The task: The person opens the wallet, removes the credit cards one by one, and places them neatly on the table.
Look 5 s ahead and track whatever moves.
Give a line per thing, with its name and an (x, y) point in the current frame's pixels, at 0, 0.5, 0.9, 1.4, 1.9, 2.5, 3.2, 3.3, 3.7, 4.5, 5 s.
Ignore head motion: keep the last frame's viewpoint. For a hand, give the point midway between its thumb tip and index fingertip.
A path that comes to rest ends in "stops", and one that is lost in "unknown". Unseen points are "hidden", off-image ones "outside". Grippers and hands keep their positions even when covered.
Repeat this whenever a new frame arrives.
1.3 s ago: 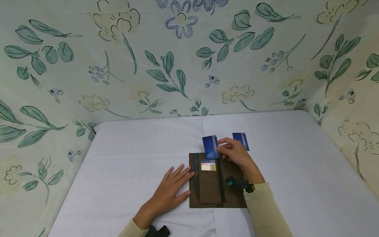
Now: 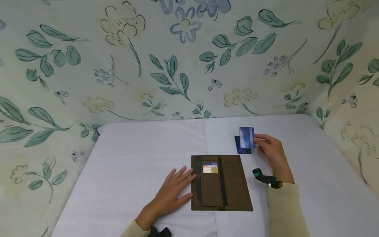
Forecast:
blue credit card: (248, 138) (255, 140) (256, 143) (253, 143) stops
right hand: (259, 137) (269, 138) (269, 140) (266, 141) (266, 142) (265, 142) (265, 142) (265, 142) (263, 141) (242, 143) (231, 151)

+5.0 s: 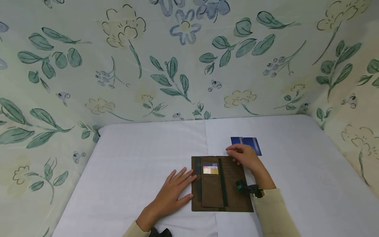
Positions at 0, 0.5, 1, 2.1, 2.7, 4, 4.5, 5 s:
right hand: (230, 151) (222, 157) (218, 161) stops

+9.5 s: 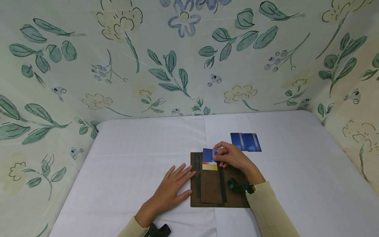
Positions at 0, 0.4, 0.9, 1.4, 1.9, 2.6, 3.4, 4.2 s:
blue credit card: (210, 155) (210, 154) (209, 154) (209, 154) (209, 153) (209, 152) (210, 150) (232, 136)
right hand: (216, 154) (216, 154) (216, 154) (217, 156) (217, 154) (218, 151) (220, 152) (243, 137)

